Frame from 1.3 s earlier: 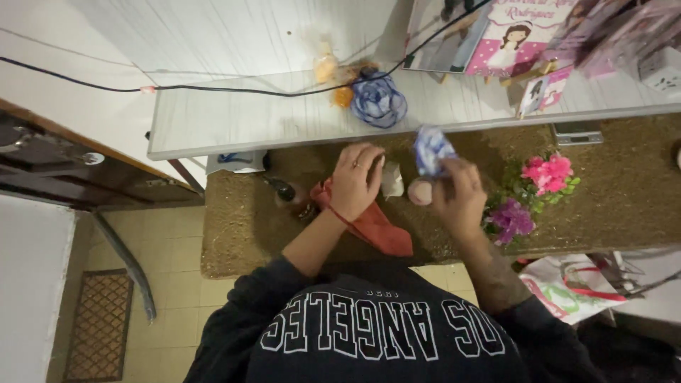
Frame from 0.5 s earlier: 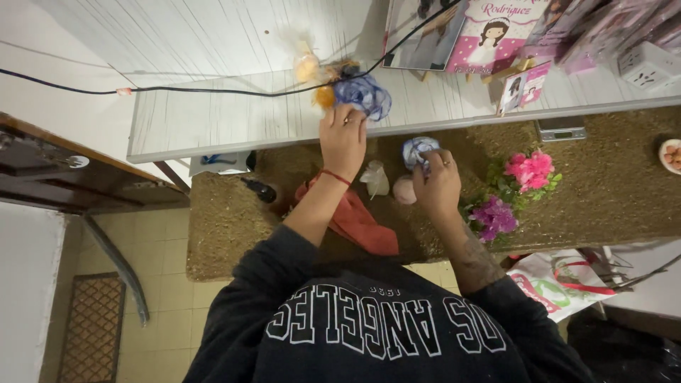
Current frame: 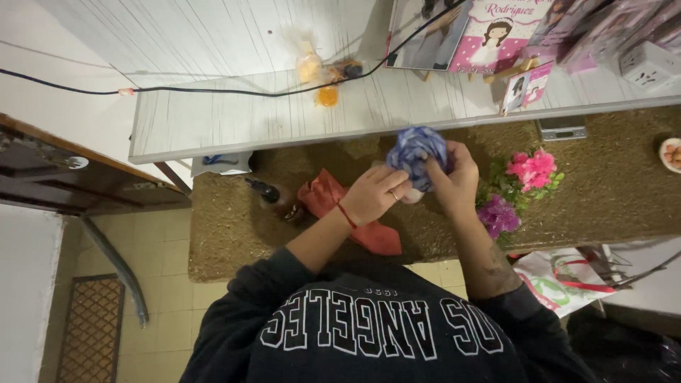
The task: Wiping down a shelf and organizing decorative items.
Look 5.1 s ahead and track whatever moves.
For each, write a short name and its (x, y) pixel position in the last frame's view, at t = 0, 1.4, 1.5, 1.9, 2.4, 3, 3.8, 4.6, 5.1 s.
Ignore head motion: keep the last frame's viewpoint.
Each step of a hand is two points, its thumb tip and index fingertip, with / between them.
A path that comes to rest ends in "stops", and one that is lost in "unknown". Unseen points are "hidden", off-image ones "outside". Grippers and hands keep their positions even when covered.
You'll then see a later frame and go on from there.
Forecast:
small orange perfume bottle: (327, 96) (340, 102) (344, 105) (344, 158) (349, 171) (359, 180) (387, 217) (403, 213) (408, 213)
pair of small dark and pink perfume bottles: (345, 71) (345, 71) (345, 71) (345, 71) (342, 61) (348, 85) (417, 182) (426, 216) (413, 219)
left hand: (408, 188)/(408, 180) (355, 193)/(351, 188) (355, 186)/(354, 177) (337, 154)/(347, 153) (347, 170)/(348, 165) (363, 187)/(353, 174) (389, 229)/(392, 206) (401, 221)/(408, 198) (384, 213)/(386, 208)
right hand: (427, 157)/(438, 146) (337, 114)/(346, 93) (343, 121)/(349, 98) (351, 160)/(339, 134) (351, 90)/(351, 57) (342, 96)/(357, 78) (408, 191)/(411, 176) (424, 230)/(433, 203) (383, 148)/(384, 147)

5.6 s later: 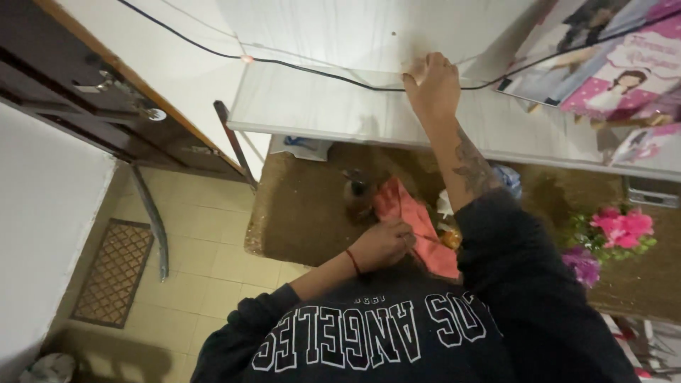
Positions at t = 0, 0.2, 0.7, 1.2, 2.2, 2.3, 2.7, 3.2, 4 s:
peach and white figurine: (415, 68) (407, 67) (463, 104) (537, 249) (555, 273) stops
brown Cif spray bottle: (359, 196) (359, 196) (359, 196) (359, 196) (359, 196) (359, 196) (385, 208) (413, 203) (442, 223)
left hand: (409, 246)/(407, 244) (410, 250)/(408, 248) (426, 262)/(422, 259) (473, 275)/(469, 267) (466, 271)/(459, 266) (455, 269)/(446, 264) (388, 258)/(385, 254) (381, 224)/(380, 218) (395, 98)/(393, 99)
right hand: (407, 76)/(429, 59) (417, 68)/(420, 59) (469, 103)/(479, 97) (541, 262)/(548, 264) (501, 263)/(511, 257) (481, 254)/(489, 244) (387, 229)/(393, 177) (412, 185)/(420, 161) (446, 175)/(438, 160)

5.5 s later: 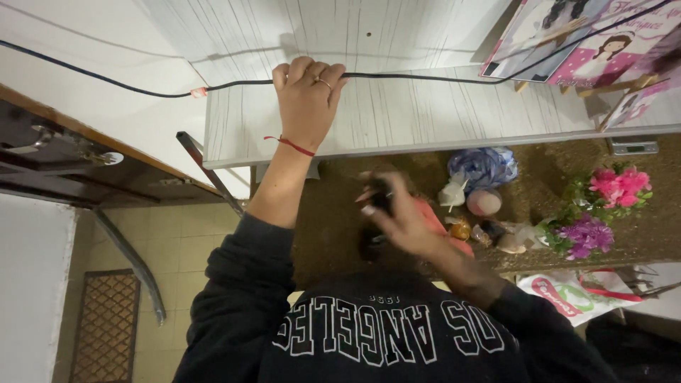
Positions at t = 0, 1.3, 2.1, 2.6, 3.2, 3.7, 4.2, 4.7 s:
brown Cif spray bottle: (377, 215) (353, 232) stops
coral cleaning cloth: (434, 223) (410, 192) (426, 111) (380, 90) (314, 151) (446, 101) (418, 108) (332, 101)
black cable: (311, 77) (310, 94) (301, 81) (304, 83) (293, 85) (287, 80) (288, 81) (292, 83)
left hand: (346, 76)/(342, 69) (345, 95)/(339, 93) (342, 77)/(337, 76) (344, 79)/(339, 72) (331, 80)/(326, 74) stops
right hand: (371, 209)/(370, 174) (426, 202)/(428, 178) (415, 121)/(416, 95) (349, 114)/(368, 74) (315, 158)/(301, 145) (431, 123)/(436, 93) (407, 136)/(405, 105) (303, 141)/(297, 124)

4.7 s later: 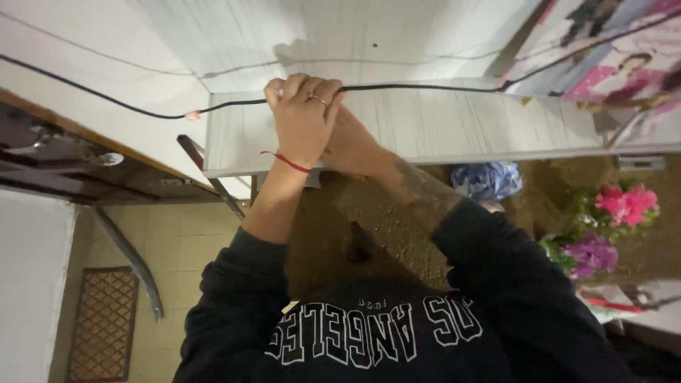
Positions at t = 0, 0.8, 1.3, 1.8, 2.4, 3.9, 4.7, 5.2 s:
coral cleaning cloth: (343, 111) (410, 93) (271, 103) (311, 161) (430, 149) (485, 256) stops
black cable: (304, 93) (306, 96) (299, 99) (289, 99) (296, 91) (413, 113) stops
potted purple artificial flowers: (589, 255) (589, 255) (589, 255) (589, 255) (589, 255) (589, 255) (609, 248) (587, 245)
left hand: (340, 90)/(339, 87) (333, 93)/(336, 91) (322, 99)/(326, 91) (315, 99)/(318, 95) (322, 106)/(323, 89) (575, 252)/(580, 249) (568, 263)/(574, 226) (566, 261)/(573, 226)
right hand: (313, 149)/(307, 132) (401, 124)/(400, 93) (313, 139)/(315, 142) (309, 163)/(290, 153) (427, 158)/(414, 136) (526, 268)/(523, 256) (564, 271)/(597, 247) (551, 261)/(573, 242)

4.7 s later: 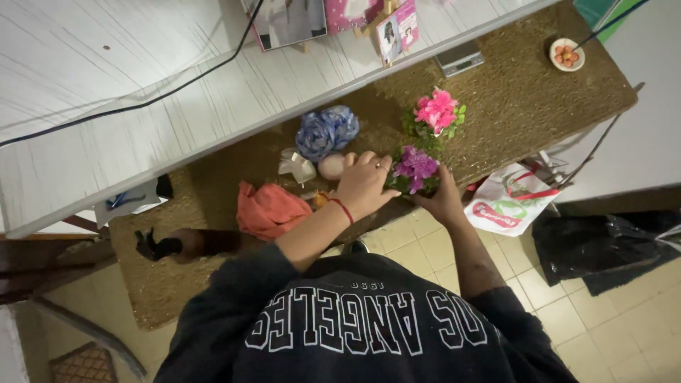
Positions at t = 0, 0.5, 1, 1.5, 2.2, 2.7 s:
potted purple artificial flowers: (415, 169) (414, 170) (407, 149) (184, 131) (79, 173) (53, 157)
left hand: (395, 194)/(389, 158) (393, 193)/(389, 159) (337, 180)/(327, 147) (102, 243)/(100, 240) (61, 194)/(45, 174) (37, 180)/(33, 163)
right hand: (406, 201)/(424, 169) (405, 194)/(417, 170) (402, 172)/(409, 142) (217, 174)/(215, 131) (121, 198)/(122, 165) (78, 192)/(89, 144)

